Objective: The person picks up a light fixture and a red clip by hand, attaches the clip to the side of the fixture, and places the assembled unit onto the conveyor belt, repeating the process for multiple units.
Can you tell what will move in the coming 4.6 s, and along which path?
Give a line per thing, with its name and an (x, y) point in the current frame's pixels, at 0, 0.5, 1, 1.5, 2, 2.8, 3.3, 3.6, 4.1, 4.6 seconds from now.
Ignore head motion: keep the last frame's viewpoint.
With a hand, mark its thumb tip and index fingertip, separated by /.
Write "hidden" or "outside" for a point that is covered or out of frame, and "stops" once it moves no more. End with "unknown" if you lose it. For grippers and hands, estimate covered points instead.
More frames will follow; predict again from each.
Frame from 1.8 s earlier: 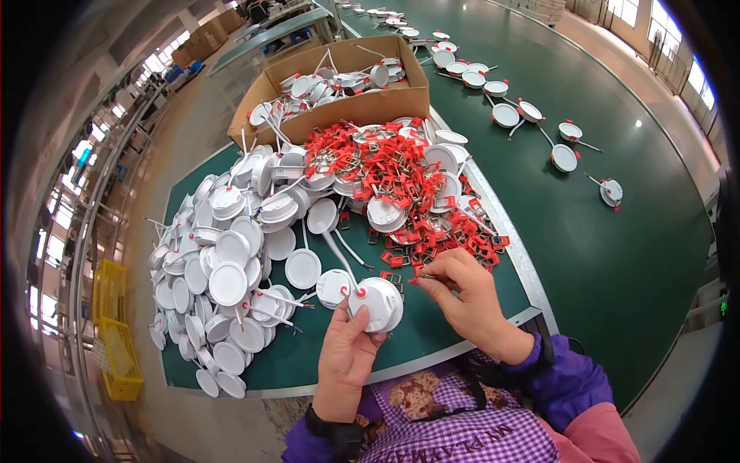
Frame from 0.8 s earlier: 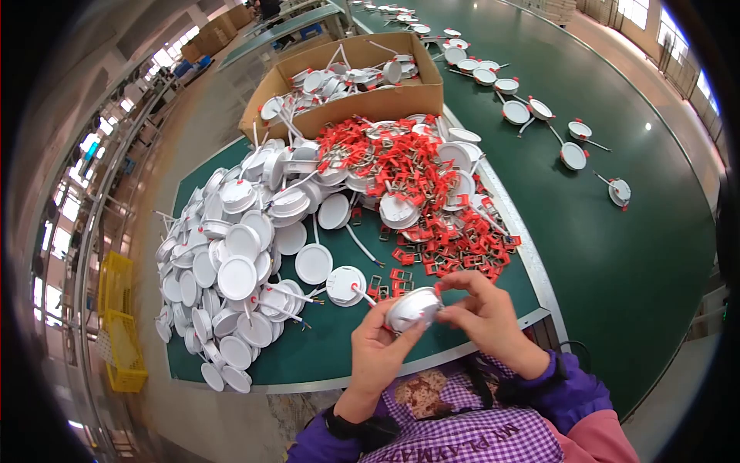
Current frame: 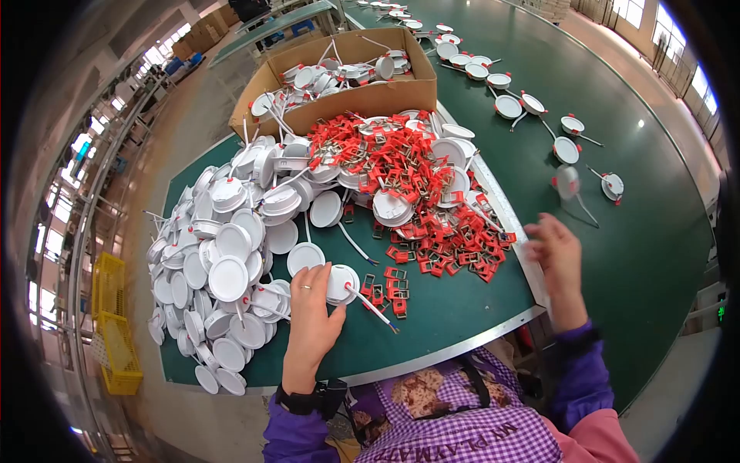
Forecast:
white round light fixture: (567, 182) (572, 159) stops
white round light fixture: (340, 285) (357, 303) (348, 307) (377, 313) (389, 316) (393, 313) (389, 314) (375, 310) (341, 318) (340, 323)
red spring clip: hidden hidden (409, 296) (410, 283) (407, 290) (410, 294) (408, 293) (394, 282) (364, 289) (326, 302)
left hand: (337, 303)/(329, 266) (370, 317)/(345, 285) (357, 317)/(333, 283) (374, 319)/(368, 300) (394, 320)/(384, 303) (406, 319)/(391, 300) (404, 322)/(394, 303) (389, 319)/(380, 295) (356, 320)/(343, 290) (334, 319)/(331, 301)
right hand: (543, 224)/(537, 217) (405, 303)/(406, 293) (408, 304)/(417, 290) (417, 291)/(421, 283) (421, 302)/(423, 292) (421, 316)/(420, 304) (418, 319)/(416, 308) (404, 309)/(397, 268) (394, 313)/(383, 294) (419, 304)/(413, 293)

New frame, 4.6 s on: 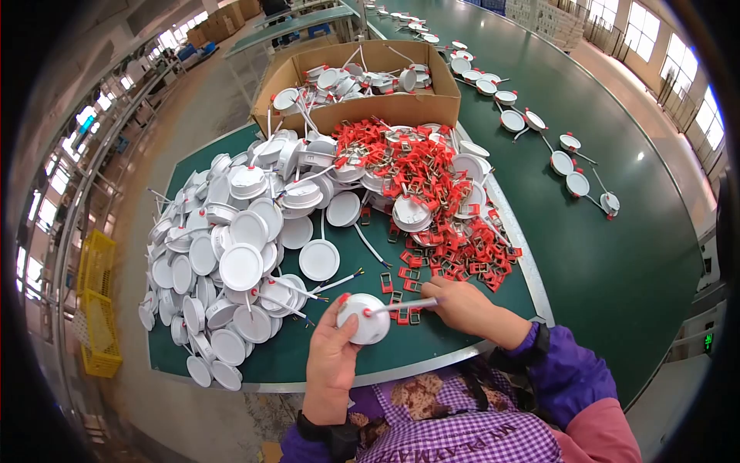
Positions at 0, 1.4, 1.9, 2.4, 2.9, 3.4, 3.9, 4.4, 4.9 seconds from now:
white round light fixture: (363, 318) (363, 300) (368, 293) (374, 293) (369, 311) (507, 254) (598, 191) stops
white round light fixture: (319, 259) (319, 259) (319, 259) (319, 259) (319, 259) (319, 259) (326, 257) (312, 297) (383, 313)
red spring clip: hidden (407, 296) (411, 292) (411, 291) (426, 298) hidden hidden hidden hidden
red spring clip: hidden hidden hidden hidden hidden hidden hidden (391, 303) (413, 285)
left hand: (352, 316)/(347, 298) (393, 321)/(379, 304) (395, 314)/(382, 298) (400, 313)/(389, 296) (408, 325)/(396, 304) (410, 291)/(385, 252) (342, 271)/(325, 237) (293, 290)/(305, 278) (367, 315)/(372, 297)
right hand: (430, 308)/(425, 297) (413, 317)/(415, 306) (424, 308)/(424, 295) (418, 309)/(420, 302) (430, 317)/(429, 287) (532, 256)/(530, 240) (420, 303)/(413, 289) (407, 303)/(402, 292) (426, 289)/(422, 281)

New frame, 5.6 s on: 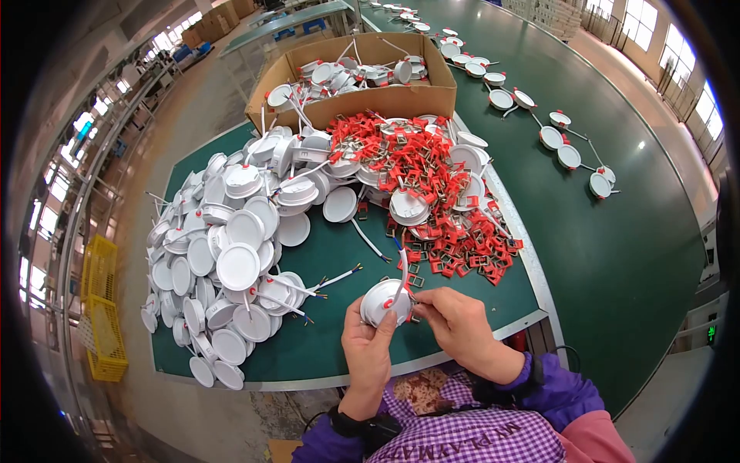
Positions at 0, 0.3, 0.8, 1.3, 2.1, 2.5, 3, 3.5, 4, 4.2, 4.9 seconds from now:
white round light fixture: (385, 304) (384, 304) (385, 316) (341, 309) (358, 326) (391, 321) (400, 317) (405, 320) (416, 328) (449, 307) (602, 201)
white round light fixture: (237, 266) (237, 266) (237, 266) (237, 266) (237, 266) (237, 266) (237, 266) (237, 266) (237, 266) (237, 266) (262, 264)
red spring clip: hidden hidden hidden hidden (429, 303) (448, 274) (418, 295) (424, 295) (440, 295) (471, 279) hidden
left hand: (391, 312)/(374, 294) (393, 315)/(377, 297) (394, 322)/(384, 301) (359, 314)/(340, 290) (357, 323)/(357, 306) (395, 321)/(393, 309) (414, 322)/(403, 305) (419, 323)/(410, 308) (436, 335)/(428, 312) (419, 322)/(408, 292) (272, 281)/(261, 251)
right hand: (418, 308)/(419, 298) (416, 308)/(419, 298) (421, 315)/(422, 291) (432, 296)/(430, 281) (437, 311)/(428, 296) (447, 281)/(445, 273) (428, 313)/(428, 299) (436, 315)/(433, 305) (446, 315)/(442, 284) (480, 294)/(476, 272) (424, 319)/(407, 309)

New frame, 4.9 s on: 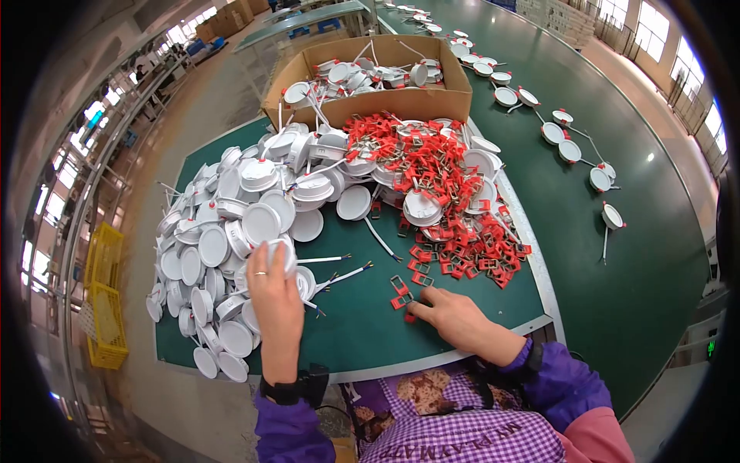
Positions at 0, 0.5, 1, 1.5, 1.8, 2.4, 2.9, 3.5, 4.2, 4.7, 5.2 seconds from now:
white round light fixture: (275, 257) (325, 279) (402, 295) (404, 300) (409, 304) (419, 319) (409, 326) (359, 325) (393, 322) (391, 309) (398, 310)
red spring clip: (412, 316) (431, 303) (424, 279) (426, 281) (431, 286) (440, 299) (427, 306) (354, 300) hidden hidden hidden
red spring clip: (422, 279) (422, 279) (422, 279) (422, 279) (422, 279) (422, 279) (422, 279) (428, 283) (429, 294) (416, 301) (416, 294)
left hand: (283, 275)/(275, 244) (318, 297)/(309, 272) (395, 303)/(394, 288) (407, 312)/(400, 293) (416, 317)/(407, 295) (424, 331)/(417, 310) (417, 333)/(410, 316) (345, 315)/(349, 299) (390, 320)/(373, 304) (395, 318)/(379, 305) (403, 322)/(390, 307)
right hand: (432, 318)/(416, 309) (436, 312)/(441, 303) (434, 297)/(436, 281) (437, 303)/(437, 290) (440, 309)/(437, 301) (446, 317)/(449, 308) (432, 321)/(435, 312) (440, 300)/(436, 291) (436, 304)/(437, 300) (427, 314)/(428, 305) (425, 314)/(426, 304)

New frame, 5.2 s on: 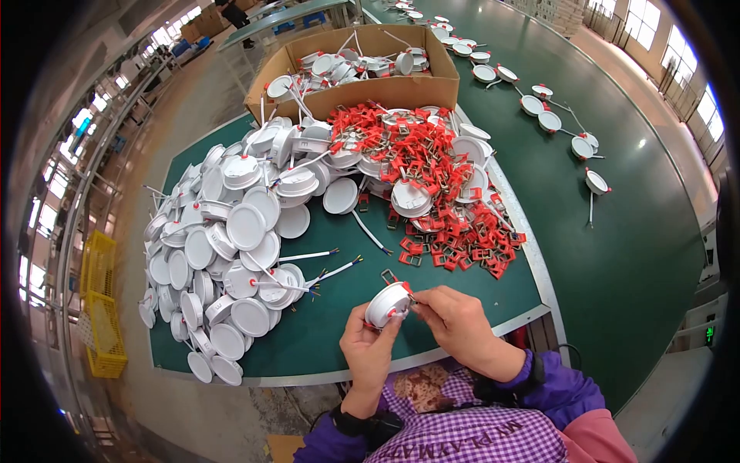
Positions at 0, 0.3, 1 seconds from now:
white round light fixture: (388, 306) (389, 306) (443, 306)
red spring clip: (407, 288) (410, 287) (463, 284)
left hand: (395, 317)/(381, 302) (398, 317)/(387, 304) (434, 334)/(425, 308)
right hand: (417, 308)/(418, 299) (416, 307)/(419, 298) (464, 304)/(460, 281)

